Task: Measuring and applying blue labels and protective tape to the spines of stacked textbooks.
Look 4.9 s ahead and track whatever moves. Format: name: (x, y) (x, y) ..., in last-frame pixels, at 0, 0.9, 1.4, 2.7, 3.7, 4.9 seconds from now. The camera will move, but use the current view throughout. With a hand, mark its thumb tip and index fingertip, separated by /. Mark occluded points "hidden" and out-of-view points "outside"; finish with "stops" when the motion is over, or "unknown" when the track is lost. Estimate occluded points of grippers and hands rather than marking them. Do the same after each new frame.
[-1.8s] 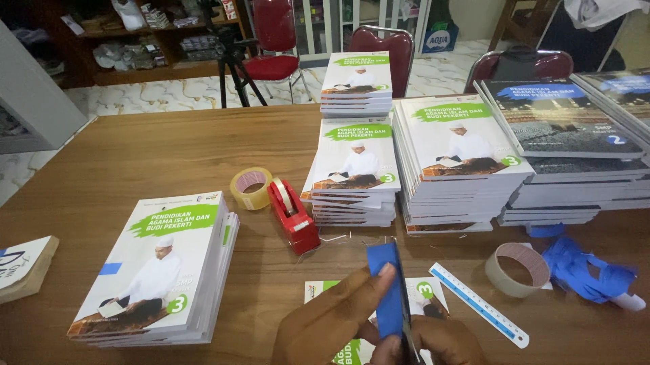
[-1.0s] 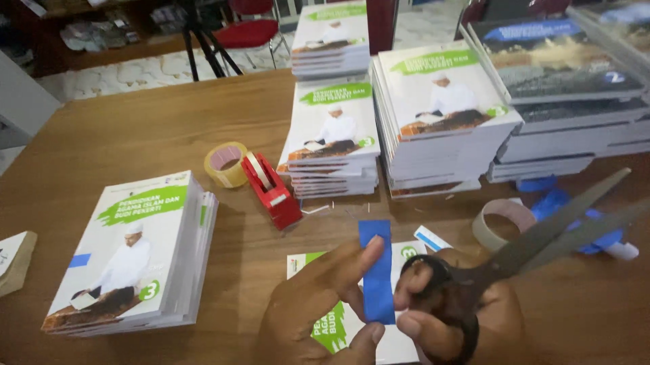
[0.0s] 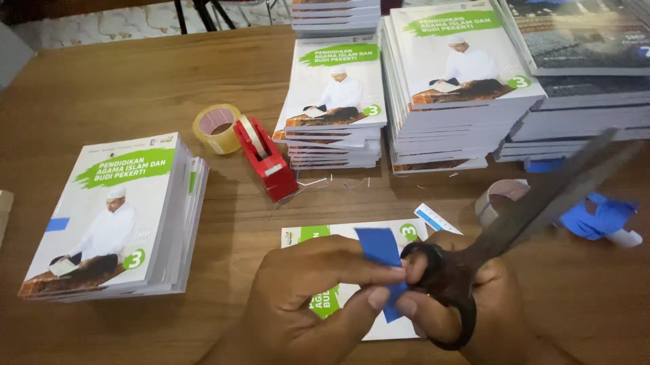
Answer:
blue label strip: (385, 272) (224, 211) (235, 224) (238, 225) stops
black-handled scissors: (472, 258) (392, 302) (392, 310) (393, 309) (393, 308) (389, 311)
left hand: (385, 287)/(399, 272) (252, 227)/(229, 204) (260, 234)/(237, 207) (262, 236)/(241, 210) stops
right hand: (403, 301)/(418, 280) (394, 344)/(420, 328) (400, 352)/(441, 344) (410, 320)/(447, 335) stops

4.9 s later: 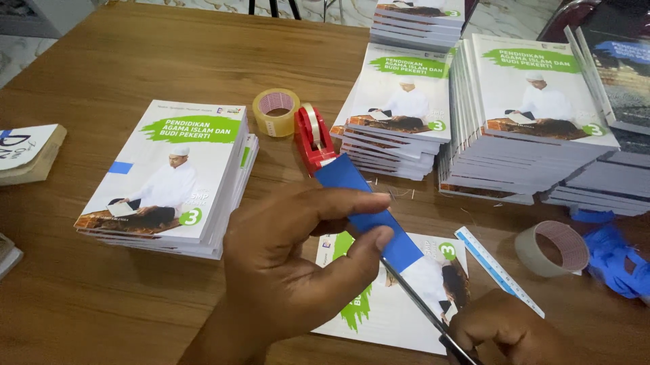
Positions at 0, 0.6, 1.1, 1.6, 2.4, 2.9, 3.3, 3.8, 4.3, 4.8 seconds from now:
blue label strip: (369, 214) (367, 213) (367, 214) (365, 215) (365, 216) (369, 216) (368, 216) (373, 217) (381, 223) (373, 218)
black-handled scissors: (441, 326) (441, 325) (440, 325) (440, 324) (441, 324) (442, 322) (443, 323) (443, 321) (442, 319) (440, 311)
left hand: (385, 228)/(376, 198) (385, 229)/(375, 199) (386, 232)/(376, 198) (383, 233)/(373, 201) (384, 236)/(375, 202) (385, 235)/(375, 202) (386, 236)/(376, 201) (387, 237)/(384, 205) (368, 228)/(382, 204) (374, 228)/(379, 200)
right hand: (475, 339)/(489, 364) (470, 335)/(484, 364) (460, 347)/(486, 364) (477, 358)/(486, 363) outside/(481, 364) outside/(488, 357) (454, 361)/(487, 364) (462, 352)/(483, 358) outside/(500, 364) (431, 326)/(452, 324)

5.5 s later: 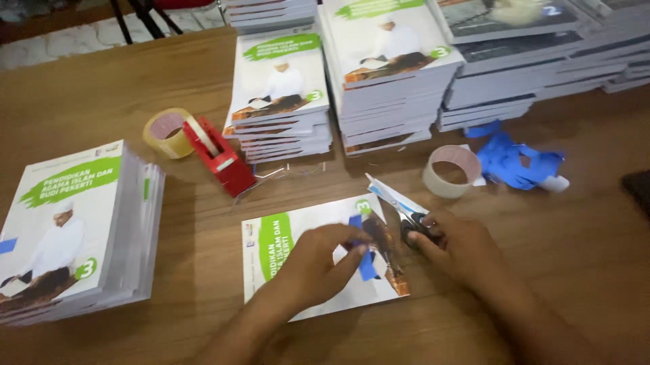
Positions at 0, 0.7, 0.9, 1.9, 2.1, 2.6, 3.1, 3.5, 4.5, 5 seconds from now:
blue label strip: (363, 248) (355, 283) (349, 290) (321, 277) (324, 280) (328, 285) (328, 285) (328, 285) (328, 285) (333, 292)
black-handled scissors: (408, 215) (392, 202) (392, 208) (392, 201) (392, 201) (392, 201) (392, 201) (392, 201) (392, 201) (400, 192)
white and blue ruler: (402, 202) (402, 202) (402, 202) (402, 202) (402, 202) (402, 202) (402, 202) (412, 200) (415, 194) (421, 194)
green and white textbook: (320, 253) (320, 253) (320, 253) (301, 236) (301, 238) (300, 230) (300, 227) (298, 232) stops
left hand: (363, 252)/(371, 244) (349, 302)/(359, 279) (347, 312)/(350, 289) (328, 298)/(321, 267) (330, 301)/(322, 266) (272, 259)/(273, 251) (278, 245)/(261, 216) (374, 258)/(363, 223) (439, 313)/(423, 254) (359, 301)/(355, 274)
right hand: (414, 240)/(421, 223) (403, 218)/(411, 224) (402, 241)/(399, 221) (359, 274)/(353, 238) (358, 273)/(353, 237) (350, 270)/(348, 235) (379, 247)/(379, 218) (443, 214)/(446, 218) (437, 215)/(450, 215) (445, 216)/(453, 213)

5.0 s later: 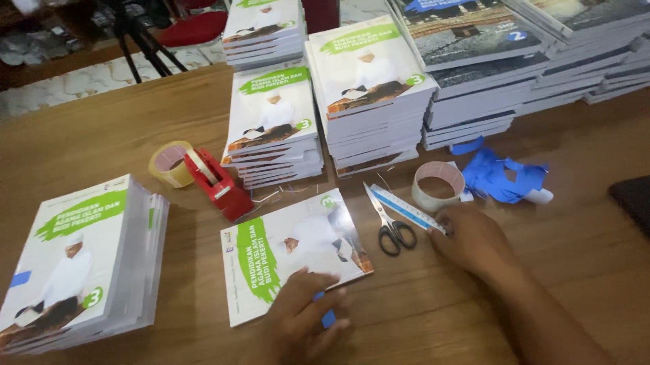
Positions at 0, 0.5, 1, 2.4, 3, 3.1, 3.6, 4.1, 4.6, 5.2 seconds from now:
blue label strip: (325, 310) (321, 300) (318, 302) (318, 300) (317, 301) (316, 301) (315, 300) stops
white and blue ruler: (409, 211) (413, 209) (421, 191) (369, 278) (358, 276) (358, 278) (362, 273) stops
left hand: (348, 318)/(343, 291) (323, 317)/(318, 296) (310, 305)/(310, 295) (323, 306)/(309, 280) (322, 306)/(309, 278) (322, 307)/(309, 277) (309, 295)/(307, 277) (296, 297)/(299, 278) (281, 298)/(285, 279) (314, 313)/(303, 285)
right hand: (432, 230)/(440, 227) (432, 233)/(445, 234) (427, 223)/(430, 211) (386, 284)/(372, 260) (377, 279)/(368, 263) (377, 278)/(367, 262) stops

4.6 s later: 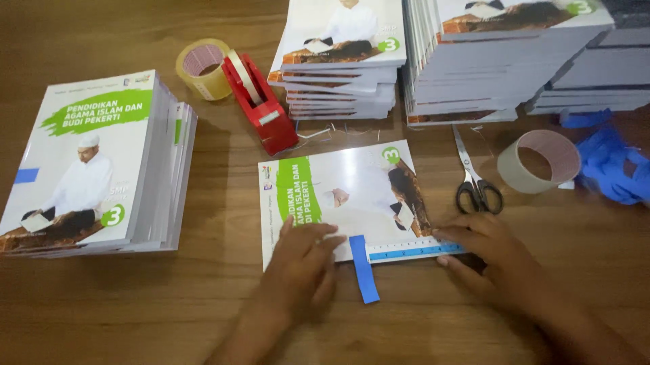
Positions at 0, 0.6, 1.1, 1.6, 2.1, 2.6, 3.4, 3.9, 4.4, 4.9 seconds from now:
white and blue ruler: (421, 248) (420, 247) (418, 248) (420, 247) (421, 247) (422, 244) (424, 250) (424, 252) (407, 216) (375, 206)
left hand: (330, 260)/(341, 241) (367, 285)/(360, 252) (366, 283)/(356, 242) (365, 279)/(356, 240) (365, 284)/(366, 251) (363, 277)/(357, 241) (367, 276)/(359, 241) (371, 274)/(360, 239) stops
right hand: (443, 261)/(434, 232) (442, 261)/(434, 232) (442, 259)/(432, 230) (445, 258)/(435, 228) (443, 258)/(434, 229) (449, 254)/(436, 226) (449, 257)/(436, 237) (449, 257)/(436, 236) (423, 233)/(421, 198) (298, 144)/(292, 132)

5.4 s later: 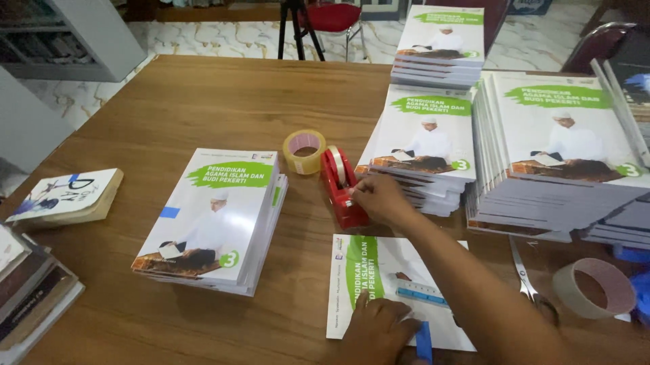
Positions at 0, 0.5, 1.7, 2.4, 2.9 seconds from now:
blue label strip: (424, 344) (425, 348) (425, 357) stops
small piece of clear tape: hidden (351, 204) (376, 245) (432, 339) (426, 330)
right hand: (349, 191)/(352, 201) (354, 193)/(354, 196) (377, 249)/(375, 243) (444, 342)/(435, 345) (435, 334)/(426, 309)

